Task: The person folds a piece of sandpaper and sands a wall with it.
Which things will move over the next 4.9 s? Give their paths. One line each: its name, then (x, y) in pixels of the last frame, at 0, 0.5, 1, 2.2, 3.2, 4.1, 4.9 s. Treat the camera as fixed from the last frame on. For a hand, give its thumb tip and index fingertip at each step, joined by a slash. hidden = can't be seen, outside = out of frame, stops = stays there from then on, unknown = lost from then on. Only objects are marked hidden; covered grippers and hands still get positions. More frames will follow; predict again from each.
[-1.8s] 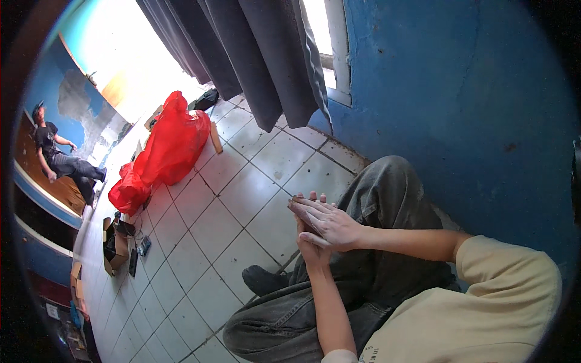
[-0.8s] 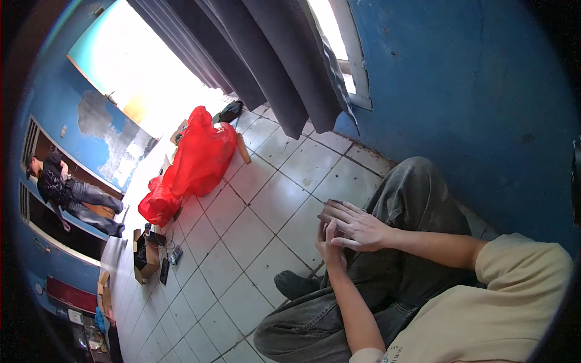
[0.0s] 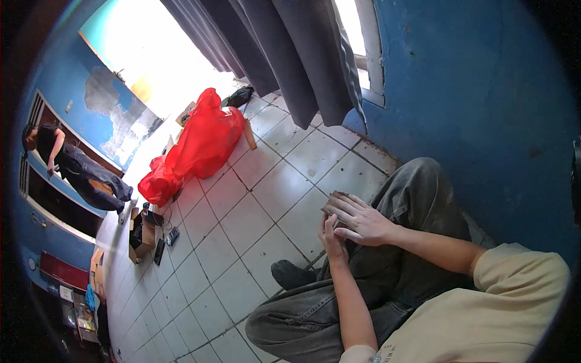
brown piece of sandpaper: (334, 202) (336, 205) (341, 205) (344, 207) (347, 207) (320, 222) (325, 223)
left hand: (332, 217)/(331, 205) (325, 219)/(332, 210) (324, 218)/(332, 202) (317, 218)/(327, 203) outside (309, 231)/(299, 224) (327, 231)/(309, 223)
right hand: (336, 232)/(329, 205) (337, 233)/(329, 207) (341, 231)/(332, 201) (350, 216)/(334, 199) (353, 217)/(339, 199) (324, 229)/(315, 222) (330, 228)/(320, 221)

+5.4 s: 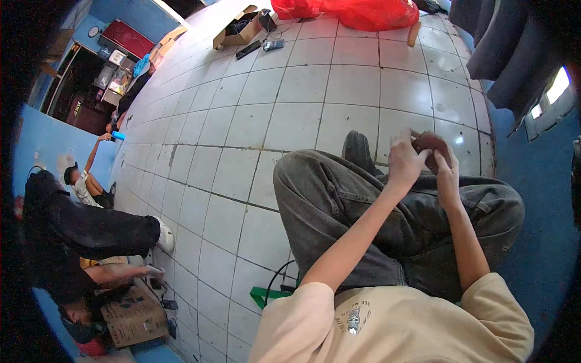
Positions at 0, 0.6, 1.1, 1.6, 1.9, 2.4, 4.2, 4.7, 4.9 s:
brown piece of sandpaper: (432, 147) (456, 150) (463, 151) (465, 151) (464, 152) (464, 152) (454, 168) stops
left hand: (426, 149)/(415, 137) (449, 150)/(445, 137) (453, 165)/(452, 148) (457, 176)/(456, 161) stops
right hand: (436, 149)/(431, 137) (454, 141)/(451, 136) (460, 140)/(459, 148) (461, 142)/(460, 151) (458, 143)/(458, 151) (460, 143)/(458, 152) (461, 144)/(463, 157) stops

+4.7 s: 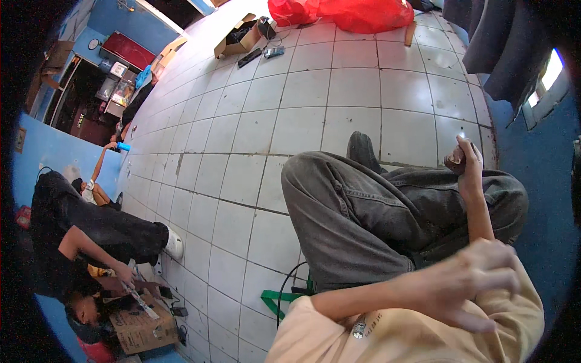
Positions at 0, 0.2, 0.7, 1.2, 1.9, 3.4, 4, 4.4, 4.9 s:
brown piece of sandpaper: (456, 160) (456, 161) (456, 161) (456, 161) (456, 162) (456, 162) (438, 156) (441, 149) (441, 155)
left hand: (487, 327)/(502, 299) (300, 343)/(288, 300) unknown
right hand: (460, 136)/(463, 149) (461, 137)/(463, 151) (459, 138)/(462, 152) (459, 139)/(461, 152) (460, 139)/(462, 152) (459, 141)/(462, 155) (441, 149)/(434, 145) (438, 153)/(434, 138) (432, 160)/(437, 139)

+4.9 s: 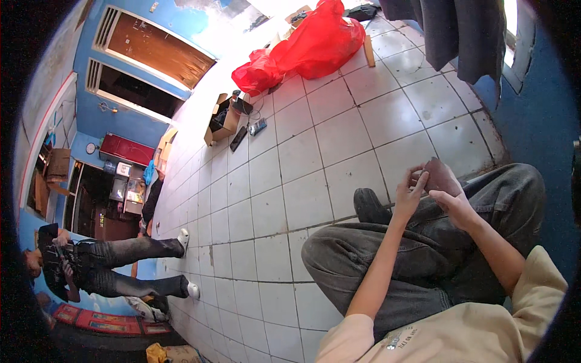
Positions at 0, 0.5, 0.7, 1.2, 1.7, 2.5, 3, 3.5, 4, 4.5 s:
brown piece of sandpaper: (441, 179) (438, 179) (442, 175) (442, 173) (429, 176) (501, 136) hidden (571, 180) hidden (568, 187)
left hand: (427, 174)/(423, 166) (424, 174)/(423, 167) (429, 181)/(424, 170) (432, 188)/(427, 174) (424, 177)/(433, 175) (408, 167)/(425, 158) (417, 176)/(432, 166) (410, 174)/(427, 167) (401, 170)/(422, 167) (391, 168)/(412, 172)
right hand: (432, 194)/(431, 164) (428, 198)/(431, 161) (432, 189)/(436, 155) (438, 186)/(440, 153) (420, 199)/(421, 165) (479, 152)/(492, 118) unknown

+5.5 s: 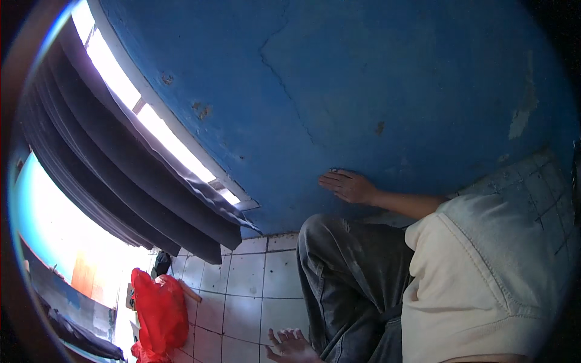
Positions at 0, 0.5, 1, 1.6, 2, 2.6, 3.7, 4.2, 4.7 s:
brown piece of sandpaper: (331, 178) (243, 144) (319, 172) (328, 177) (338, 167) (321, 162) (332, 160) (282, 169) (273, 170)
left hand: (265, 347)/(270, 329) (268, 349)/(273, 326) (268, 346)/(273, 325) (268, 347)/(272, 326) (268, 343)/(273, 323) (282, 337)/(280, 319) (272, 341)/(274, 321) (272, 346)/(273, 326) (275, 340)/(277, 322)
right hand: (333, 194)/(319, 181) (251, 171)/(234, 150) (326, 186)/(307, 174) (338, 189)/(320, 180) (346, 177)/(328, 172) (331, 171)/(313, 170) (341, 170)/(322, 168) (296, 180)/(278, 177) (281, 183)/(266, 180)

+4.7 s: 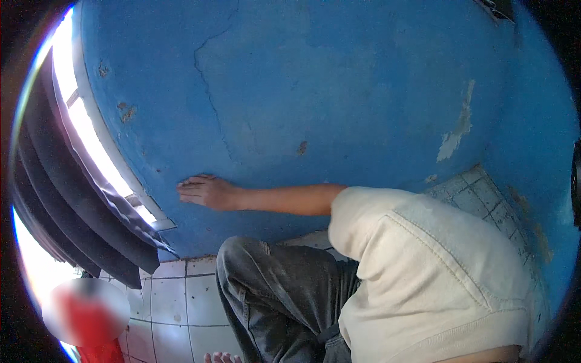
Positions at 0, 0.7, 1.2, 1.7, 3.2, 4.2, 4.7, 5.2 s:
brown piece of sandpaper: (190, 187) (197, 178) (223, 181) (210, 182) (211, 178) (201, 167) (224, 185) (242, 187)
right hand: (197, 201)/(183, 198) (208, 193)/(188, 183) (236, 195)/(214, 186) (223, 202)/(203, 189) (226, 188)/(201, 185) (222, 178)/(197, 175) (238, 193)/(217, 187) (253, 196)/(232, 189)

